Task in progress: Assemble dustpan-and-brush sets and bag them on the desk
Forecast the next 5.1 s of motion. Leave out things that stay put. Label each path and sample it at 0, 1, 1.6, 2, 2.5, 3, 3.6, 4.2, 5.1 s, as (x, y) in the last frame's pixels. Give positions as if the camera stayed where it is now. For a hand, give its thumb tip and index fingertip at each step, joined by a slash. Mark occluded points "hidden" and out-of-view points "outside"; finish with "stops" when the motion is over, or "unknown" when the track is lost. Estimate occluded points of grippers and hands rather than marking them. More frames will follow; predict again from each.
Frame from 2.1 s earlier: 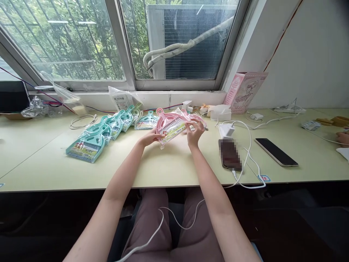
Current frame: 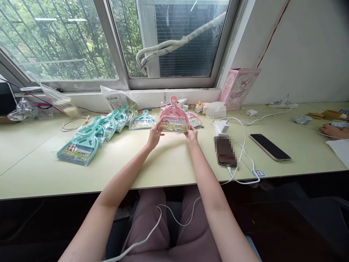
bagged pink dustpan-and-brush set: (174, 119) (177, 119) (169, 118) (168, 117) (166, 124) (165, 124) (170, 123) (168, 122) (165, 120)
left hand: (164, 127)/(164, 118) (167, 132)/(169, 135) (159, 126)/(160, 127) (155, 125)/(157, 126) (159, 129)/(157, 129) (159, 129)/(157, 131) (160, 126)/(162, 126) (161, 129)/(161, 130) (165, 128)/(150, 119)
right hand: (185, 127)/(186, 124) (186, 130)/(188, 125) (181, 128)/(183, 124) (179, 127)/(179, 124) (173, 127)/(178, 127) (171, 128)/(176, 127) (180, 126)/(182, 128) (181, 123)/(180, 127) (174, 127)/(177, 127)

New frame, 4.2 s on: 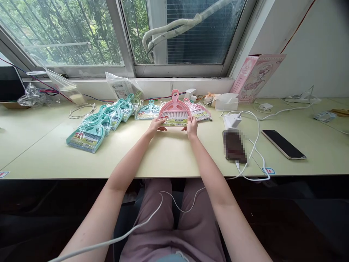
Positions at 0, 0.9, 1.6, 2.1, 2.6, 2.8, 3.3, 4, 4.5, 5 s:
bagged pink dustpan-and-brush set: (175, 112) (173, 110) (173, 112) (172, 114) (153, 113) (146, 113) (149, 115) (153, 107) (156, 109) (146, 109)
pink dustpan: (198, 111) (198, 111) (198, 111) (198, 111) (198, 111) (198, 111) (198, 111) (203, 106) (210, 106) (174, 108)
pink brush with white bristles: (198, 111) (198, 111) (198, 111) (198, 111) (198, 111) (198, 111) (198, 111) (203, 106) (211, 105) (174, 108)
clear plastic bag: (200, 112) (200, 112) (200, 112) (200, 112) (200, 112) (200, 112) (200, 112) (204, 108) (213, 107) (175, 109)
colorful paper label card: (201, 116) (201, 116) (201, 116) (201, 116) (201, 116) (201, 116) (201, 116) (207, 112) (213, 110) (179, 114)
left hand: (167, 119)/(167, 120) (172, 119)/(157, 108) (170, 117)/(159, 108) (162, 118)/(159, 111) unknown
right hand: (189, 114)/(187, 118) (181, 118)/(184, 118) (177, 120)/(187, 117) (184, 117)/(183, 120) (174, 120)/(177, 117) (176, 120)/(181, 113) (184, 122)/(190, 110) (186, 120)/(188, 111) (180, 116)/(176, 108) (157, 127)/(156, 123)

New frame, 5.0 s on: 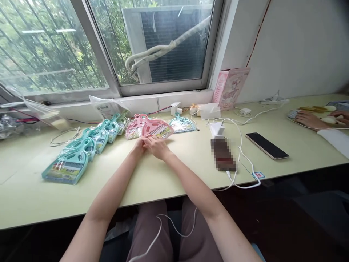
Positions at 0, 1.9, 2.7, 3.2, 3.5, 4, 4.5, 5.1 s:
pink dustpan: (155, 129) (145, 130) (148, 131) (152, 131) (153, 131) (154, 133) (162, 127) (160, 129)
pink brush with white bristles: (156, 129) (145, 130) (148, 130) (152, 130) (153, 131) (154, 132) (161, 126) (160, 128)
clear plastic bag: (157, 130) (146, 131) (149, 133) (152, 133) (154, 133) (155, 134) (162, 128) (161, 130)
colorful paper label card: (162, 134) (148, 135) (151, 139) (153, 138) (156, 138) (157, 138) (163, 134) (163, 135)
left hand: (150, 135)/(151, 137) (137, 132)/(141, 129) (137, 130)/(140, 128) (141, 130)/(145, 129) (145, 129)/(147, 128) (141, 131)/(146, 133) (132, 134)/(135, 133) (141, 133)/(139, 128)
right hand: (146, 145)/(144, 141) (152, 141)/(150, 141) (166, 139)/(165, 133) unknown

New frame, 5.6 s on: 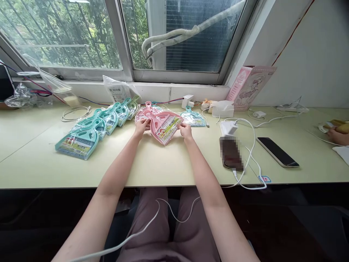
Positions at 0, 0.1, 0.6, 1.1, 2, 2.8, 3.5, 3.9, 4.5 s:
pink dustpan: (164, 125) (163, 124) (162, 129) (162, 133) (172, 125) (176, 121) (169, 123) (169, 128) (169, 136)
pink brush with white bristles: (165, 124) (164, 123) (163, 129) (163, 133) (172, 124) (177, 121) (169, 122) (169, 128) (168, 136)
clear plastic bag: (165, 127) (164, 125) (163, 131) (163, 135) (161, 128) (153, 106) (113, 110) stops
colorful paper label card: (170, 130) (169, 129) (170, 132) (174, 135) (179, 128) (185, 126) (180, 127) (187, 129) (185, 136)
left hand: (152, 117)/(152, 121) (148, 115)/(149, 119) (142, 112)/(147, 116) (152, 124)/(151, 124) (158, 132)/(158, 130) (140, 117)/(141, 120) (162, 121)/(164, 122) unknown

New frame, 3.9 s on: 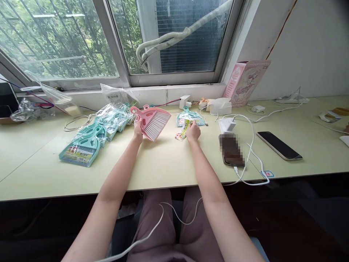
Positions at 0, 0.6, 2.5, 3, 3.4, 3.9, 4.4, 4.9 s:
pink dustpan: (168, 130) (169, 138) (155, 133) (153, 138) (151, 143) (144, 130) (153, 134) (166, 136)
pink brush with white bristles: (167, 129) (167, 138) hidden (179, 139) (179, 139) (169, 133) (165, 132) (166, 134)
colorful paper label card: (183, 130) (177, 138) (177, 138) hidden hidden hidden hidden hidden
right hand: (192, 125)/(191, 121) (171, 128)/(169, 127) unknown

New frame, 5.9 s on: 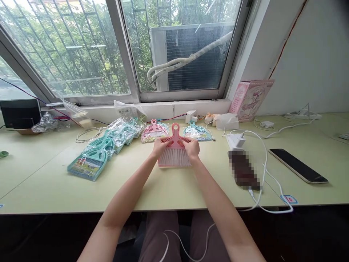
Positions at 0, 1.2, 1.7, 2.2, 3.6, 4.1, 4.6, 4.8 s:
pink dustpan: (175, 151) (166, 142) (164, 141) (164, 141) (175, 137) stops
pink brush with white bristles: (175, 148) (166, 143) (164, 142) (164, 142) (174, 136) stops
colorful paper label card: hidden (190, 149) (192, 150) (191, 141) (180, 143) stops
left hand: (175, 141)/(176, 139) (161, 142)/(161, 139) (160, 141)/(158, 138) (160, 141)/(159, 138) (173, 143)/(167, 133) (171, 143)/(165, 131) (169, 142)/(163, 129) (168, 140)/(164, 129)
right hand: (179, 139)/(180, 138) (196, 148)/(195, 141) (193, 148)/(195, 139) (189, 143)/(195, 135) (178, 142)/(179, 143) (176, 143)/(178, 149) (176, 142)/(178, 142) (176, 142)/(178, 141)

